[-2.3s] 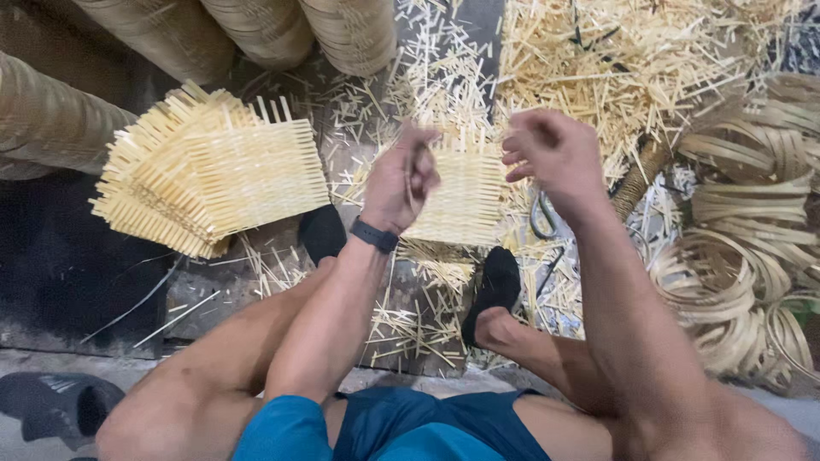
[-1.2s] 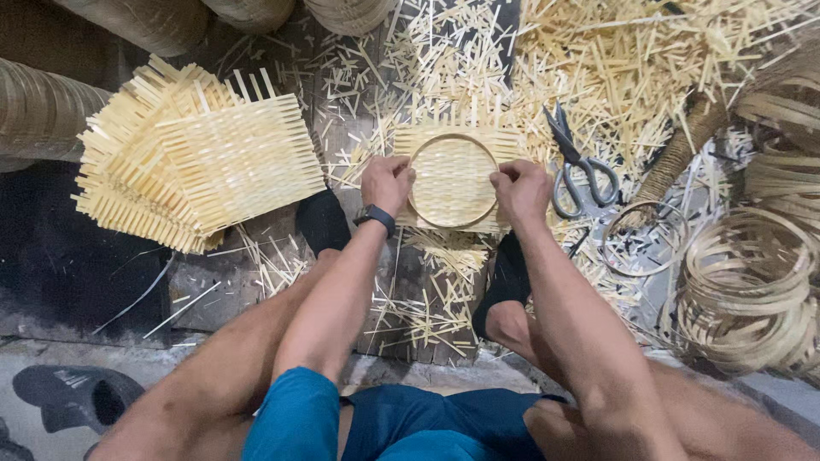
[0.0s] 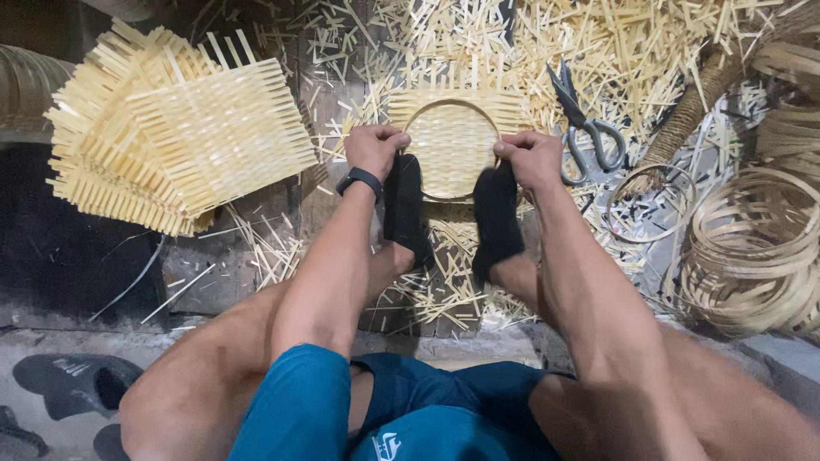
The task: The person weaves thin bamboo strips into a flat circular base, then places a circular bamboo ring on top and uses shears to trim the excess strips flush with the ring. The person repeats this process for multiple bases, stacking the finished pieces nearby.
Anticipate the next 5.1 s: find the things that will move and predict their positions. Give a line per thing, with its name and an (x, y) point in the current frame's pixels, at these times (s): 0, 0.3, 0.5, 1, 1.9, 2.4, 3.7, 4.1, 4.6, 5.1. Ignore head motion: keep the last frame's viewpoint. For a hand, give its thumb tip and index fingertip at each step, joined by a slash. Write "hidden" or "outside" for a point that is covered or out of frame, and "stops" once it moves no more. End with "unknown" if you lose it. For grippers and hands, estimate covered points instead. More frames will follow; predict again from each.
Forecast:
woven bamboo mat: (452, 147) (452, 147) (468, 152) (464, 154) (480, 145) (479, 152) (471, 154) (471, 132) (498, 166) (498, 144)
thin bamboo ring: (451, 150) (454, 159) (463, 160) (461, 158) (470, 151) (467, 152) (464, 154) (467, 132) (490, 164) (490, 148)
left hand: (404, 138)/(397, 134) (411, 134)/(408, 123) (462, 112)/(461, 104) (461, 108)/(460, 101) (459, 90)/(456, 93) (459, 92)/(451, 100) (422, 119)/(417, 134) (432, 115)/(415, 106) (469, 217)/(487, 202) (395, 144)/(398, 137)
right hand: (495, 148)/(500, 143) (499, 144)/(507, 146) (453, 193)/(451, 212) (460, 201)/(464, 207) (447, 190)/(458, 208) (482, 85)/(489, 97) (440, 89)/(467, 107) (546, 59)/(562, 44) (495, 180)/(493, 135) (466, 180)/(459, 117)

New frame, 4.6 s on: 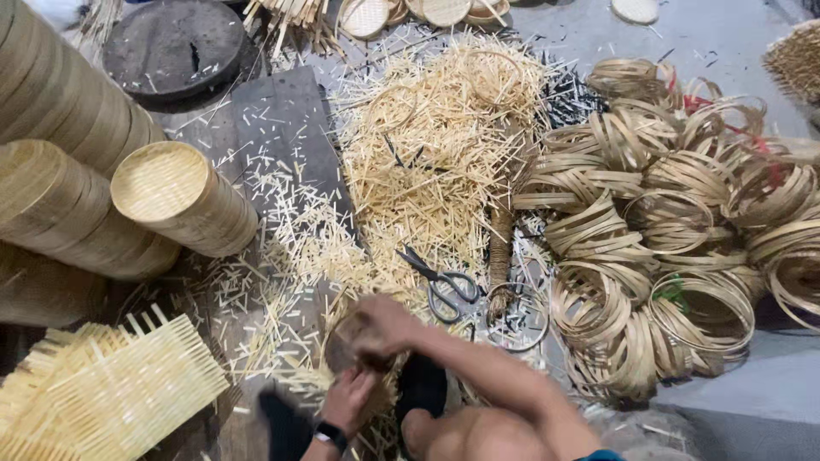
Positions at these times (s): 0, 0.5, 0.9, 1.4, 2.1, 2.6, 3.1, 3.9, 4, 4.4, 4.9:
woven bamboo mat: (356, 346) (352, 332) (330, 319) (338, 314) (327, 308) (327, 308) (333, 313) (339, 322) stops
thin bamboo ring: (356, 346) (352, 334) (330, 319) (338, 314) (327, 308) (327, 308) (333, 313) (339, 322) stops
round wooden mold with block handle: (352, 346) (344, 341) (325, 318) (337, 310) (327, 306) (327, 306) (334, 312) (341, 320) stops
large metal shears: (436, 280) (436, 280) (436, 280) (436, 279) (422, 269) (423, 277) (411, 325) (407, 315) (399, 313) (399, 312) (421, 313)
left hand: (367, 393)/(374, 374) (284, 357)/(284, 350) (322, 329)/(309, 317) (355, 332)/(330, 296) (407, 276)/(392, 256) (376, 252)/(382, 272) (360, 334)/(321, 308) (351, 352)/(338, 309) (349, 353)/(340, 309) (370, 340)/(339, 311) (369, 330)/(332, 308)
right hand: (359, 356)/(356, 324) (348, 364)/(328, 320) (343, 350)/(336, 299) (438, 314)/(456, 289) (429, 289)/(440, 270) (433, 286)/(444, 273) (410, 337)/(424, 318) (409, 325)/(426, 308) (409, 328)/(428, 307) (414, 327)/(425, 304) (415, 329)/(433, 317)

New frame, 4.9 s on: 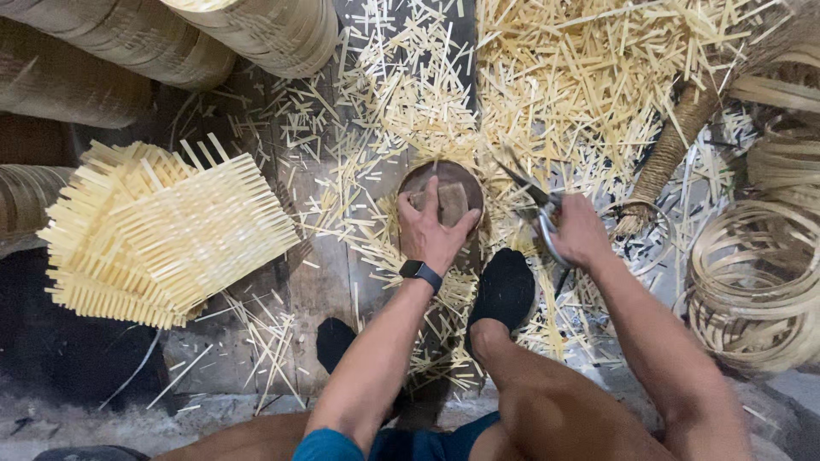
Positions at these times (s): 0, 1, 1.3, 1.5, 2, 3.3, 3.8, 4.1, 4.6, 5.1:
large metal shears: (541, 202) (520, 200) (519, 196) (510, 196) (509, 194) (513, 199) (506, 195) (539, 193) (576, 214) (546, 151)
left hand: (475, 215)/(433, 175) (459, 230)/(417, 174) (451, 239)/(436, 176) (445, 241)/(443, 176) (455, 235)/(427, 178) (453, 244)/(437, 177) (461, 249)/(458, 186) (457, 252)/(462, 191) (444, 200)/(419, 180) (430, 175)/(425, 164)
right hand: (529, 222)/(555, 211) (523, 215)/(546, 204) (519, 211)/(550, 208) (514, 214)/(548, 195) (518, 213)/(547, 203) (514, 218)/(544, 205) (506, 216)/(536, 192) (535, 216)/(564, 214) (577, 208)/(581, 208) (516, 200)/(537, 175)

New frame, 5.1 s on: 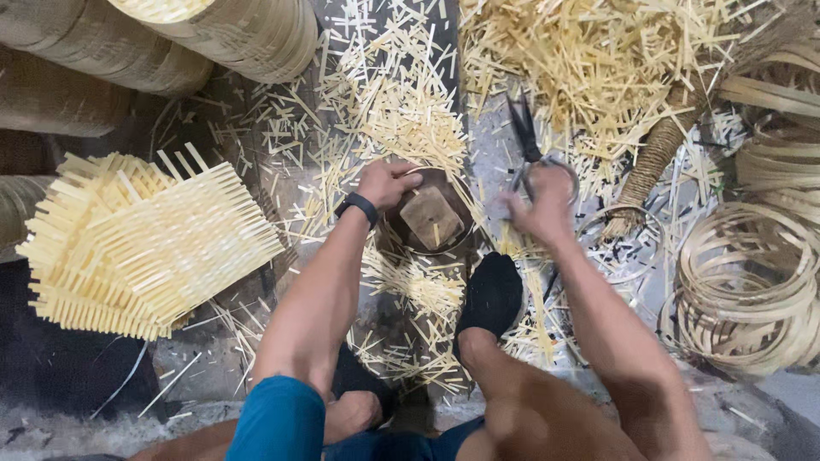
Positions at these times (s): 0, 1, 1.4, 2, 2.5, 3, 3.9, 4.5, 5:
woven bamboo mat: (429, 211) (430, 217) (424, 217) (425, 209) (429, 212) (433, 214) (413, 175) outside outside
thin bamboo ring: (429, 211) (430, 217) (424, 217) (425, 209) (432, 213) (435, 215) (413, 175) outside outside
round wooden mold with block handle: (429, 214) (432, 218) (427, 217) (429, 208) (445, 216) (445, 219) (521, 218) (525, 211) (503, 211)
left hand: (417, 180)/(412, 168) (403, 188)/(396, 187) (395, 192)/(386, 191) (409, 236)/(410, 245) (420, 201)/(409, 189) (419, 186)/(418, 186) (381, 218)/(399, 204) outside (142, 2)/outside
right hand: (503, 205)/(524, 180) (471, 216)/(475, 216) (469, 216)/(473, 221) (464, 226)/(465, 233) (433, 232)/(459, 207) (438, 228)/(455, 218) (548, 215)/(533, 198) (550, 210)/(545, 199) (528, 209)/(518, 191)

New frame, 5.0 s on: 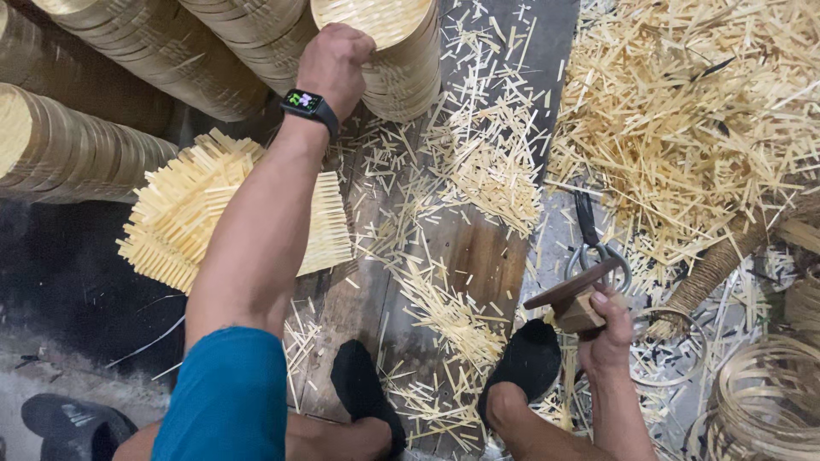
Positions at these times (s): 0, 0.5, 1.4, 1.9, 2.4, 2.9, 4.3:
woven bamboo mat: (372, 13) (379, 27) stops
thin bamboo ring: (372, 13) (379, 27) stops
round wooden mold with block handle: (574, 295) (500, 284) hidden hidden hidden hidden hidden
woven bamboo mat: (305, 224) (305, 224) (460, 270) (475, 284) (469, 278) stops
thin bamboo ring: (666, 347) (666, 347) (666, 347) (666, 347) (669, 360) (675, 346) (451, 274)
left hand: (352, 61)/(371, 54) (471, 253)/(466, 252) (456, 315)/(476, 300) (434, 273)/(428, 262) (419, 258)/(394, 241) (513, 298)/(515, 279) (388, 222)/(396, 251)
right hand: (601, 299)/(590, 280) (545, 290)/(523, 282) (533, 284)/(522, 277) (513, 294)/(517, 285) (648, 323)/(666, 325) (671, 332)/(675, 333) (542, 267)/(499, 277)

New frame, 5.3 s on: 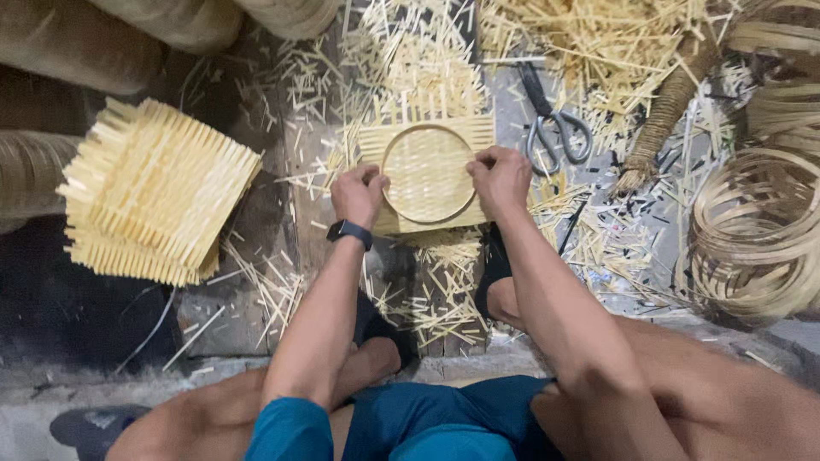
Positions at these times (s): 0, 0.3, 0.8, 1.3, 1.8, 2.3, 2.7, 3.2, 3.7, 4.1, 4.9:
round wooden mold with block handle: hidden hidden hidden hidden hidden hidden hidden hidden hidden (443, 148) (460, 144)
large metal shears: (547, 115) (547, 115) (547, 115) (547, 115) (547, 115) (547, 115) (547, 115) (547, 115) (547, 115) (547, 115) (565, 133)
woven bamboo mat: (427, 173) (427, 173) (427, 173) (427, 173) (438, 175) (437, 172) (428, 163) (425, 161) (446, 150) (443, 148) (461, 145)
thin bamboo ring: (428, 173) (432, 169) (437, 171) (436, 179) (441, 181) (438, 167) (428, 160) (426, 159) (447, 150) (443, 148) (461, 145)
left hand: (383, 179)/(377, 170) (386, 172)/(382, 164) (389, 174)/(384, 170) (389, 176)/(382, 169) (429, 131)/(426, 127) (420, 117)/(420, 119) (414, 111)/(412, 114) (386, 146)/(385, 158) (445, 133)/(451, 101) (446, 197)/(434, 172) (471, 174)/(456, 127)
right hand: (471, 166)/(477, 160) (476, 164)/(484, 158) (477, 163)/(483, 161) (480, 169)/(484, 161) (433, 219)/(439, 237) (439, 144)/(449, 122) (433, 105)/(437, 115) (393, 115)/(419, 116) (633, 117)/(653, 98) (569, 155)/(596, 131) (564, 185)/(573, 177)

